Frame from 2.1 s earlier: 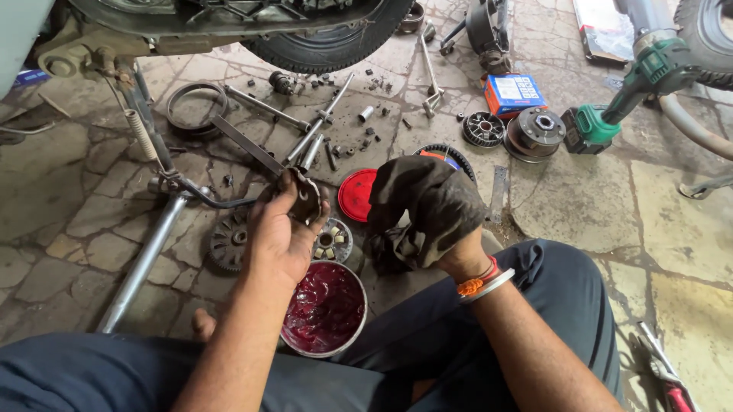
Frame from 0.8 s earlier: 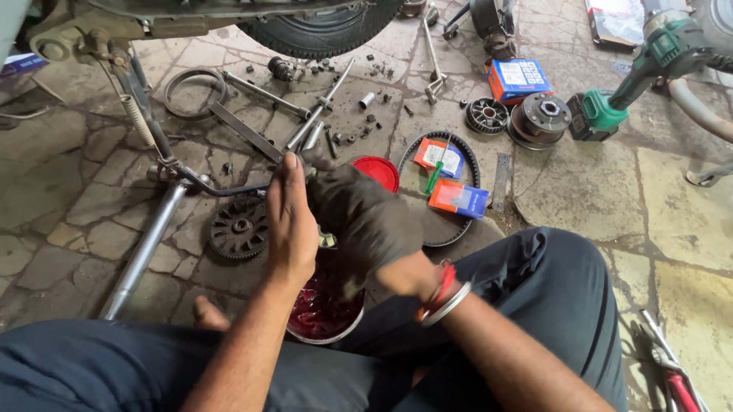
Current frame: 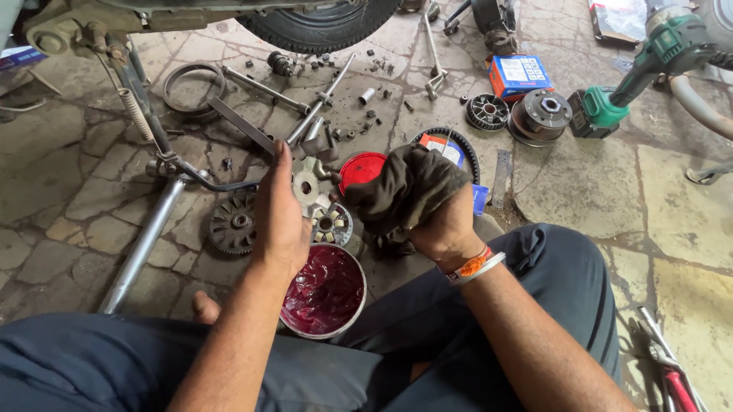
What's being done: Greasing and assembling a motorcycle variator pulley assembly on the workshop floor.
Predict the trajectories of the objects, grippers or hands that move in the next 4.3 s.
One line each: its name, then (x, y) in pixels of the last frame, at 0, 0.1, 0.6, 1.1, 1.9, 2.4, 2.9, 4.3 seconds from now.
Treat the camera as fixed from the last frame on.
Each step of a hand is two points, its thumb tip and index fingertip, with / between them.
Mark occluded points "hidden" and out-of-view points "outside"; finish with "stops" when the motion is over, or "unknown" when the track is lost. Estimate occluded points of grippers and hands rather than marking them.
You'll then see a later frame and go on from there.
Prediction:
metal variator ramp plate: (306, 188) (310, 188) (327, 193) (321, 185) (319, 191) (323, 195) (310, 189) (323, 185)
dark greasy rag: (405, 192) (409, 192) (398, 195) (352, 219) (368, 215) (414, 196) (352, 202) (351, 216)
left hand: (276, 145)/(316, 151) (278, 145)/(320, 156) (282, 143)/(342, 150) (283, 151)/(348, 163) (283, 149)/(357, 172) (276, 142)/(354, 159) (278, 154)/(289, 150) (284, 162)/(348, 178)
right hand: (425, 155)/(404, 168) (424, 152)/(408, 162) (381, 191)/(373, 178) (347, 248)/(344, 218) (343, 234)/(338, 206) (401, 203)/(397, 200) (340, 228)/(326, 199) (338, 236)/(329, 218)

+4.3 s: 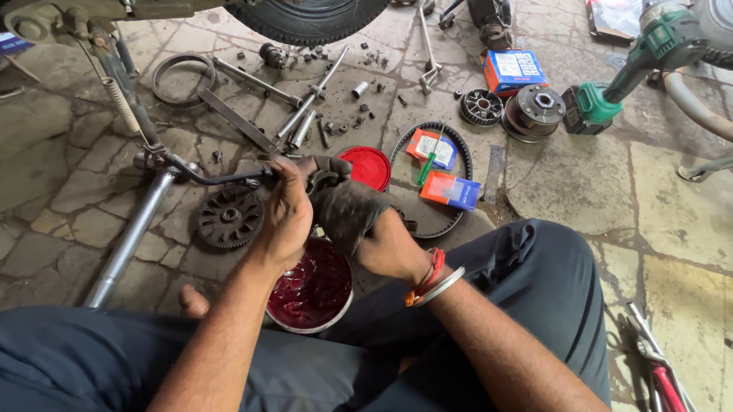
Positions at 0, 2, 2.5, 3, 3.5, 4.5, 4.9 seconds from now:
metal variator ramp plate: (320, 181) (289, 197) (266, 187) (269, 193) (270, 198) hidden hidden
dark greasy rag: (347, 213) (588, 214) (612, 232) stops
orange and blue parts packet: (450, 190) (450, 190) (450, 190) (450, 190) (450, 190) (436, 139) (311, 168)
variator pulley with rollers: (334, 224) (334, 224) (334, 224) (318, 217) (328, 220) stops
left hand: (280, 157)/(345, 174) (239, 156)/(289, 159) (250, 174)/(260, 167) (246, 176)/(260, 171) (254, 181)/(261, 176) (278, 187)/(266, 186) (320, 160)/(325, 159)
right hand: (333, 232)/(325, 215) outside (422, 171)/(413, 162) (333, 242)/(320, 192) (364, 209)/(375, 158) (454, 158)/(443, 134) (345, 184)/(342, 161)

